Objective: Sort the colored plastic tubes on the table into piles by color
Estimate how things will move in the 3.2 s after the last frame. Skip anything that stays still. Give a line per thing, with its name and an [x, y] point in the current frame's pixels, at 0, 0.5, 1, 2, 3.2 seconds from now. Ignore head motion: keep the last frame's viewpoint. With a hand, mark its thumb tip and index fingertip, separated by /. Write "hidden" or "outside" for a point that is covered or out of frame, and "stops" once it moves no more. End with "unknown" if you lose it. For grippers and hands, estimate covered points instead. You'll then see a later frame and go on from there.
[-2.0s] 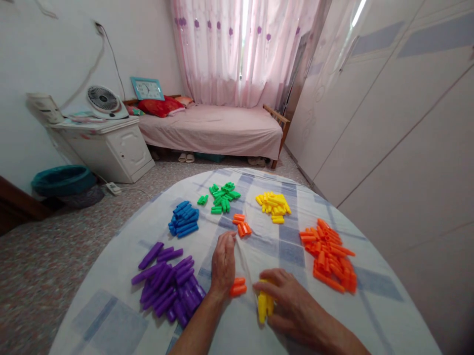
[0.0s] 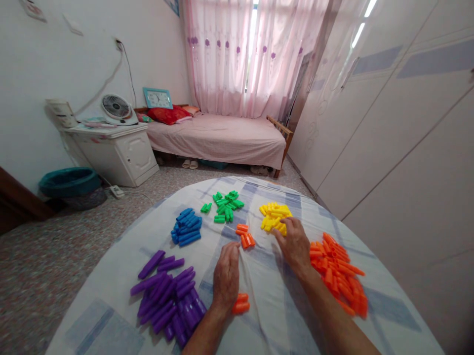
orange tube block: [242, 230] [241, 230] [305, 243] hidden hidden
orange tube block: [247, 241] [247, 241] [247, 241] [267, 251] hidden
right hand: [275, 228]/[276, 222] [241, 234]/[243, 229] [297, 241]/[300, 237] [267, 256]/[266, 244] [254, 306]/[253, 297]

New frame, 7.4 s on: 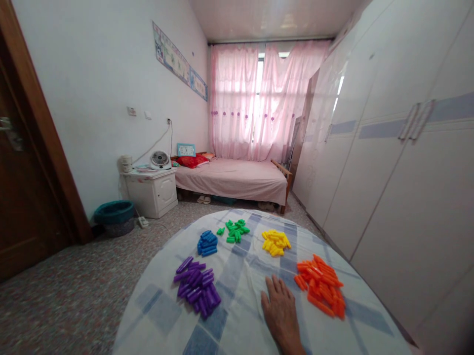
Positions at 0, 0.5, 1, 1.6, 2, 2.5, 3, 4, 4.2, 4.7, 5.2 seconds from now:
pile of purple tubes: [197, 286] [197, 286] [197, 286] [207, 289] [246, 293] [253, 292] [262, 279] [243, 297] stops
pile of orange tubes: [321, 284] [321, 284] [321, 284] [321, 284] [321, 284] [321, 284] [321, 284] [287, 279] [269, 274] [264, 283] [263, 272]
right hand: [267, 293]/[267, 279] [267, 293]/[268, 279] [268, 292]/[269, 279] [269, 295]/[270, 282] [269, 295]/[269, 281] [273, 295]/[271, 279] [277, 295]/[273, 278] [292, 259]/[288, 256] [269, 255]/[266, 251] [310, 246]/[309, 243] [282, 248]/[276, 245]

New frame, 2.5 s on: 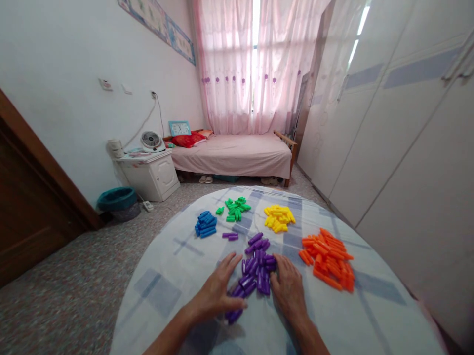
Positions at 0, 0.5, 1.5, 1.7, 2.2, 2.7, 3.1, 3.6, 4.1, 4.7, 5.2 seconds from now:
pile of purple tubes: [254, 271] [263, 257] [245, 275] stops
pile of orange tubes: [327, 258] [327, 258] [291, 255] [271, 252] [266, 261] [264, 252] [262, 248] [262, 248] [262, 248] [266, 272] [267, 266]
pile of yellow tubes: [279, 218] [279, 218] [279, 218] [279, 218] [279, 218] [279, 218] [280, 216] [269, 229] [255, 246] [266, 246] [266, 246]
left hand: [245, 301]/[242, 256] [260, 268]/[255, 243] [236, 232]/[239, 230] [238, 233]/[241, 230] [236, 232]/[239, 229] [236, 232]/[240, 230] [236, 233]/[241, 230] [236, 231]/[242, 229] [236, 230]/[241, 229] [237, 231]/[242, 230] [234, 231]/[238, 227]
right hand: [275, 272]/[273, 256] [279, 273]/[275, 255] [296, 236]/[292, 232] [271, 234]/[267, 229] [317, 221]/[315, 218] [285, 226]/[279, 222] [287, 199]/[284, 202] [267, 214]/[263, 220] [255, 236]/[249, 229] [273, 294]/[279, 257] [289, 254]/[285, 244]

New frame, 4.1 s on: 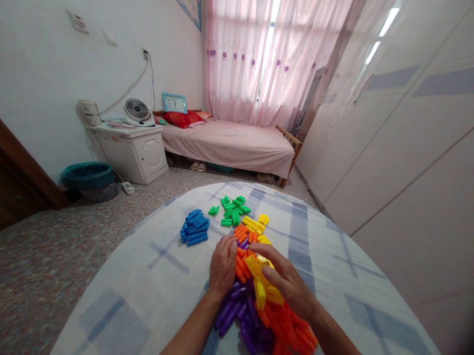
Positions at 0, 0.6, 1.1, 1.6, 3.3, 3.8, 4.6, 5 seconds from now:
pile of orange tubes: [278, 311] [268, 302] [269, 294] [268, 289] hidden hidden hidden hidden
pile of yellow tubes: [261, 273] [267, 264] [267, 264] [267, 264] [267, 264] [267, 264] hidden hidden
pile of blue tubes: [195, 228] [195, 228] [195, 228] [197, 228] [226, 252] [226, 252] hidden hidden
pile of green tubes: [234, 210] [234, 210] [234, 210] [234, 210] [239, 219] [247, 226] hidden hidden
heap of mixed-color tubes: hidden hidden hidden hidden hidden hidden [251, 278] [253, 289]
left hand: [234, 243]/[240, 239] [235, 244]/[240, 240] [232, 245]/[237, 238] [194, 208]/[195, 205] [239, 195]/[240, 195] [261, 218]/[265, 213] [243, 229]/[248, 225] [247, 239]/[248, 233]
right hand: [265, 264]/[254, 249] [273, 331]/[285, 285] [300, 284]/[292, 265] [303, 282]/[291, 269] unknown

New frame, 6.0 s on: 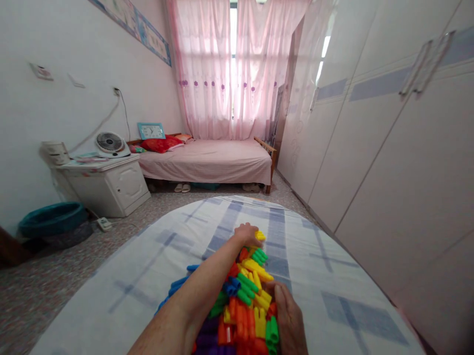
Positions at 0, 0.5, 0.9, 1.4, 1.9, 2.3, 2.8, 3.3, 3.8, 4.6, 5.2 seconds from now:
heap of mixed-color tubes: [238, 301] [229, 321] [228, 324] [228, 324] [238, 318] [235, 320] [235, 323] [237, 310] [241, 316] [239, 300] [240, 309]
left hand: [263, 246]/[258, 233] [248, 256]/[255, 249] [215, 311]/[213, 276] [186, 310]/[183, 290] [223, 285]/[221, 268] [250, 279]/[252, 260] outside/[205, 344] [221, 341]/[223, 308] [255, 287]/[251, 270] [243, 352]/[249, 323] [256, 280]/[254, 261]
right hand: [275, 286]/[265, 288] [274, 285]/[265, 285] [275, 285]/[266, 285] [267, 289]/[269, 265] [260, 299]/[260, 270] [276, 290]/[268, 267] [277, 289]/[268, 269] [271, 289]/[266, 270] [273, 291]/[266, 269] [281, 287]/[270, 268] [273, 290]/[267, 270]

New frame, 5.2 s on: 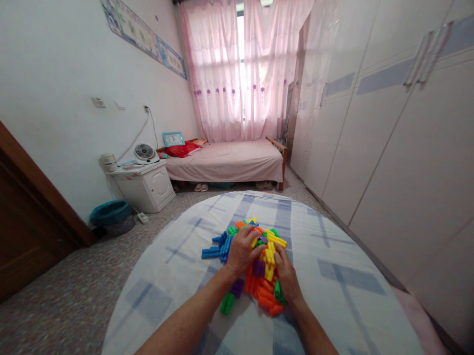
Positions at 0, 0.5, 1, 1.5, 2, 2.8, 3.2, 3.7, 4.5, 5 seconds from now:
heap of mixed-color tubes: [252, 264] [252, 266] [253, 270] [250, 267] [253, 270] [249, 245] [252, 250] [247, 258] [248, 264] [240, 266]
left hand: [263, 245]/[261, 233] [218, 244]/[218, 240] [246, 239]/[242, 231] [244, 258]/[249, 249] [236, 334]/[240, 279] [242, 230]/[239, 225] [227, 226]/[228, 224] [230, 223]/[236, 223] [243, 214]/[248, 215] [224, 264]/[231, 260]

